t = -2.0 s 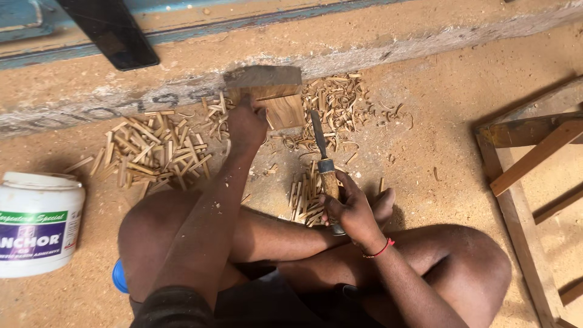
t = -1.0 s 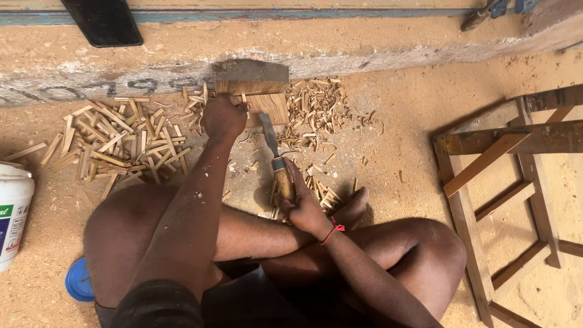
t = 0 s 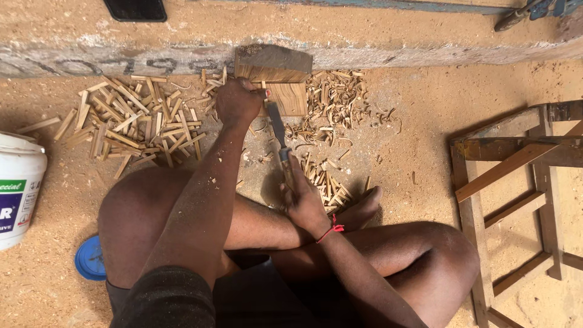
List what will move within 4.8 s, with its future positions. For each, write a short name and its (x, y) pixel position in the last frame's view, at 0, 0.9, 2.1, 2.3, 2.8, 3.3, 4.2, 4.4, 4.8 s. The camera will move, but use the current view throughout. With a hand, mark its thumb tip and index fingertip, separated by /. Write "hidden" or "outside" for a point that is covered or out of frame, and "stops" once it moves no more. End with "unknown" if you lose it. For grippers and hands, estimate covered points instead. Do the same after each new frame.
wood-handled chisel: (284, 155) (276, 151) (309, 153) (291, 156) (283, 153) (277, 137) (437, 131) (417, 135) (378, 141)
small wooden peg: (264, 91) (265, 94) (266, 92) (264, 94) (264, 95) (264, 95) (316, 167) hidden hidden
left hand: (269, 93)/(256, 93) (274, 154)/(277, 127) (271, 96)/(262, 93) (269, 96)/(260, 96) (281, 149)/(281, 130) (265, 149)/(274, 107) (310, 172)/(308, 163) (249, 114)/(249, 116) (141, 103)/(136, 107)
right hand: (286, 189)/(293, 152) (276, 189)/(283, 152) (308, 194)/(319, 150) (295, 190)/(301, 150) (287, 190)/(290, 152) (268, 166)/(281, 127) (413, 167)/(452, 133) (397, 172)/(427, 135) (367, 181)/(390, 136)

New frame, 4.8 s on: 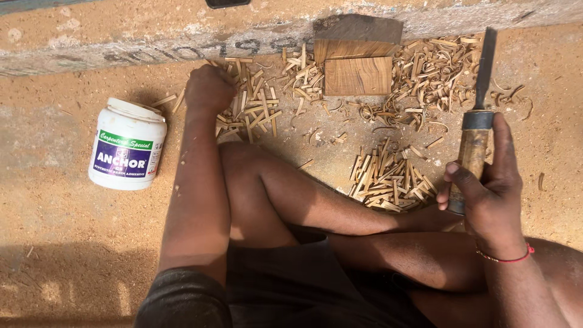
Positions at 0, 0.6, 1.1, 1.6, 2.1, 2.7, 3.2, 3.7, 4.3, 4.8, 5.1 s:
wood-handled chisel: (477, 121) (456, 127) (392, 137) (354, 137) (351, 135) (379, 109) (388, 132) (357, 137) (352, 120) (448, 108) (555, 124)
small wooden peg: hidden (316, 96) (343, 68) (343, 67) (342, 68) (341, 70) (345, 68) (344, 67) (344, 67) (345, 70) (354, 76)
left hand: (229, 77)/(226, 81) (313, 96)/(300, 97) (351, 73)/(335, 74) (347, 70)/(331, 73) (335, 144)/(355, 107) (331, 89)/(337, 67) (350, 75)/(336, 74) (339, 135)/(356, 111) (331, 142)/(354, 95) (344, 86)/(333, 67) (352, 88)/(345, 68)
right hand: (452, 171)/(499, 115) (433, 173)/(477, 123) (384, 182)/(407, 134) (351, 176)/(363, 131) (349, 174)/(362, 131) (360, 146)/(393, 105) (379, 174)/(403, 125) (352, 173)/(366, 131) (343, 152)/(364, 112) (420, 138)/(462, 100) (509, 159)/(582, 117)

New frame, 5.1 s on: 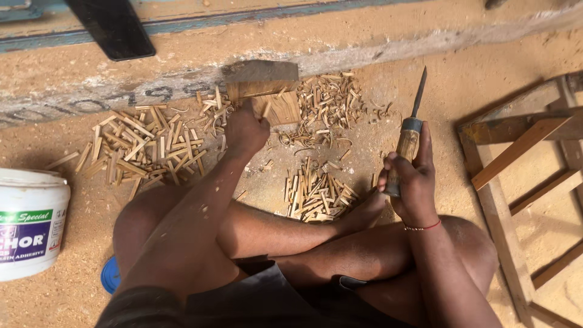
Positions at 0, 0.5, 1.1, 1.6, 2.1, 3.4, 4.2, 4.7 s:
wood-handled chisel: (412, 127) (398, 120) (380, 124) (377, 126) (373, 129) (278, 163) (275, 140) (303, 138)
small wooden peg: hidden hidden hidden hidden (184, 112) (255, 104) stops
left hand: (266, 120)/(257, 104) (223, 122)/(226, 124) (168, 130)/(157, 129) (169, 134)/(159, 130) (187, 125)/(175, 119) (261, 151)/(268, 144) (263, 153)/(271, 113) (264, 110)/(250, 103)
right hand: (392, 156)/(425, 119) (382, 158)/(410, 122) (367, 164)/(395, 121) (362, 166)/(390, 121) (359, 167)/(387, 124) (284, 194)/(285, 154) (275, 165)/(285, 128) (296, 170)/(315, 126)

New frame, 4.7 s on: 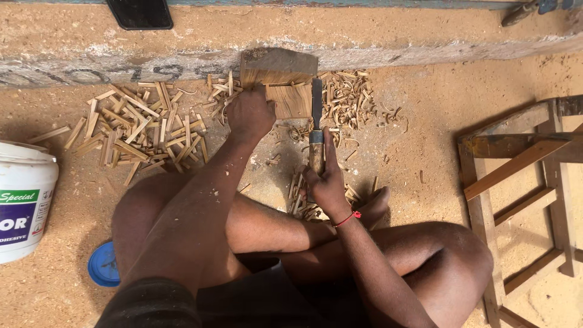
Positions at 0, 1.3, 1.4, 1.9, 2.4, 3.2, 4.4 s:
wood-handled chisel: (316, 138) (286, 158) (287, 157) (280, 142) (302, 142) (282, 139) (401, 143)
left hand: (274, 103)/(261, 94) (270, 147)/(278, 128) (275, 157)/(281, 131) (266, 159)/(276, 122) (290, 161)/(305, 130) (276, 152)/(284, 111) (303, 163)/(303, 163)
right hand: (305, 170)/(330, 126) (286, 191)/(294, 149) (287, 189)/(295, 148) (278, 175)/(289, 138) (290, 176)/(306, 136) (278, 167)/(290, 129) (380, 177)/(415, 136)

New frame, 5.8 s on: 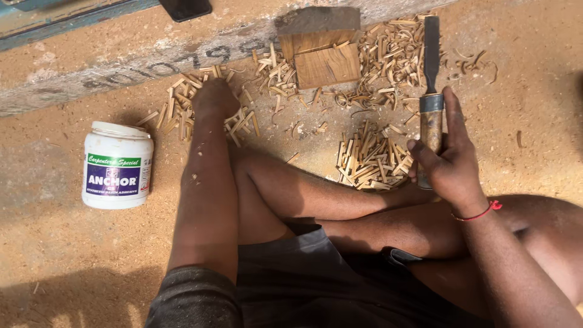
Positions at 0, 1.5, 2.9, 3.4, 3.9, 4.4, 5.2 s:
wood-handled chisel: (431, 104) (332, 131) (390, 88) (371, 109) (332, 129) (322, 100) (469, 87)
left hand: (236, 92)/(222, 87) (315, 63)/(305, 68) (311, 75)/(300, 73) (312, 70)/(304, 73) (308, 95)/(317, 90) (304, 117)/(321, 77) (338, 104)/(346, 100)
right hand: (414, 146)/(450, 90) (332, 166)/(340, 122) (373, 126)/(409, 80) (361, 147)/(386, 99) (334, 161)/(340, 118) (321, 137)/(331, 95) (444, 129)/(496, 73)

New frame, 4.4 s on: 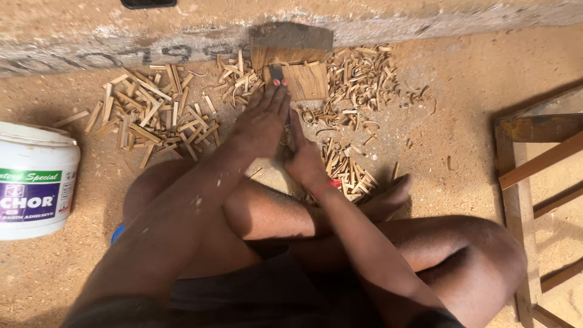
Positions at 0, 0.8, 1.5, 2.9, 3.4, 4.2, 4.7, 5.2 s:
wood-handled chisel: (287, 117) (424, 121) (401, 118) (290, 142) (286, 126) (293, 145) (292, 139) (292, 114)
left hand: (268, 132)/(287, 93) (304, 122)/(311, 118) (187, 100)/(187, 96) (276, 148)/(289, 118) (268, 148)/(284, 98) (277, 155)/(292, 115) (276, 164)/(286, 113) (274, 115)/(271, 85)
right hand: (283, 153)/(296, 113) (402, 156)/(444, 112) (381, 156)/(421, 106) (292, 177)/(301, 136) (282, 151)/(297, 114) (294, 174)/(304, 132) (285, 169)/(303, 126) (285, 144)/(308, 104)

